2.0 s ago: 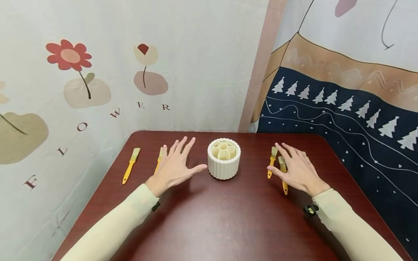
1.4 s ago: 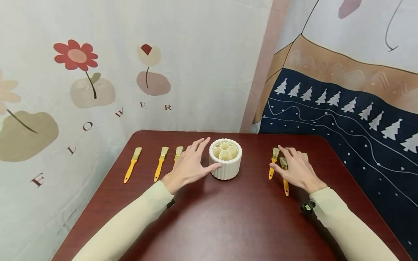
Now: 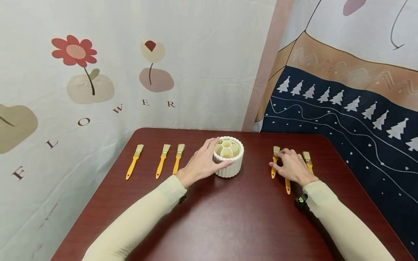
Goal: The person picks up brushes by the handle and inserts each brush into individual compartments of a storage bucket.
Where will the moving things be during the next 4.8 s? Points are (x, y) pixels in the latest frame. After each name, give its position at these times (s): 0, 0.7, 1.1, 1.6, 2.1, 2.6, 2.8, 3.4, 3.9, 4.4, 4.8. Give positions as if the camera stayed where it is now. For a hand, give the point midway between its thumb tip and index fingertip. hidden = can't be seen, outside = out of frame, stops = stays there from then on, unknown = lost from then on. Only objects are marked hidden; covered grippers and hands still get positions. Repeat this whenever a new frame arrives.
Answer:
yellow-handled paintbrush: (274, 162) (272, 163) (271, 164) (271, 163) (271, 163) (271, 162) (271, 162) (270, 158) (266, 156) (264, 154) (262, 153)
right hand: (267, 160) (262, 162) (260, 160) (260, 156) (260, 157) (260, 156) (261, 154) (260, 151) (257, 148) (255, 145) (254, 145)

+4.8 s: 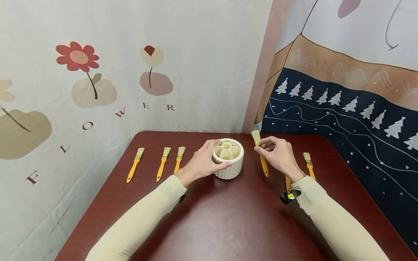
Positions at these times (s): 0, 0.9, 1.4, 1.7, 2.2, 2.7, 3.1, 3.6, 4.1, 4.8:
yellow-handled paintbrush: (261, 154) (255, 149) (250, 147) (247, 145) (243, 141) (237, 139) (234, 140) (230, 146) (227, 153) (225, 155)
right hand: (253, 146) (247, 144) (244, 142) (242, 141) (238, 138) (233, 136) (229, 138) (225, 144) (223, 150) (221, 156)

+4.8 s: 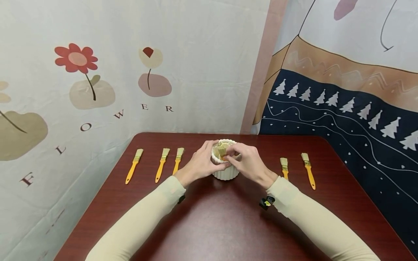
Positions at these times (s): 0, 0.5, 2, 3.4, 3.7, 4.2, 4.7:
right hand: (220, 157) (219, 158) (230, 151) (260, 149) (264, 151) (271, 153) (275, 158)

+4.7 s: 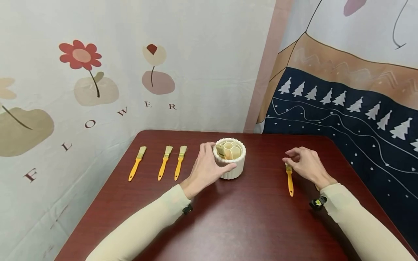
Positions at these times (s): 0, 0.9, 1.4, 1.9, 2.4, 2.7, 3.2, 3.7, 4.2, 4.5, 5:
yellow-handled paintbrush: (289, 177) (289, 177) (291, 178) (292, 176) (293, 176) (293, 177) (293, 173) (292, 170) (290, 166) (287, 166) (282, 163)
right hand: (279, 158) (282, 168) (280, 169) (280, 168) (281, 170) (281, 170) (282, 165) (281, 163) (279, 158) (277, 158) (272, 157)

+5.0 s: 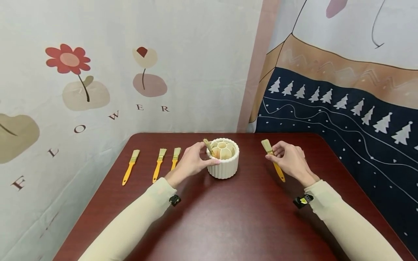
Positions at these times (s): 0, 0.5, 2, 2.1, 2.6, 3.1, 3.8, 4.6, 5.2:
yellow-handled paintbrush: (274, 160) (266, 156) (250, 147) (249, 145) (245, 142) (242, 141) (237, 140) (233, 140) (229, 145)
right hand: (265, 155) (258, 152) (243, 144) (242, 143) (238, 141) (236, 139) (231, 138) (227, 139) (224, 144)

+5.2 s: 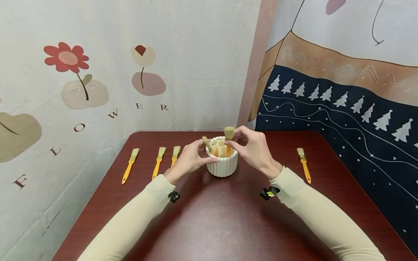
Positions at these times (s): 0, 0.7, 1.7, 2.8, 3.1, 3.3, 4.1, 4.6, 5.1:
yellow-handled paintbrush: (229, 143) (226, 148) (224, 151) (222, 152) stops
right hand: (223, 142) (221, 148) (219, 154) (219, 156) (218, 156) (217, 157) (223, 155) (234, 155) (244, 152)

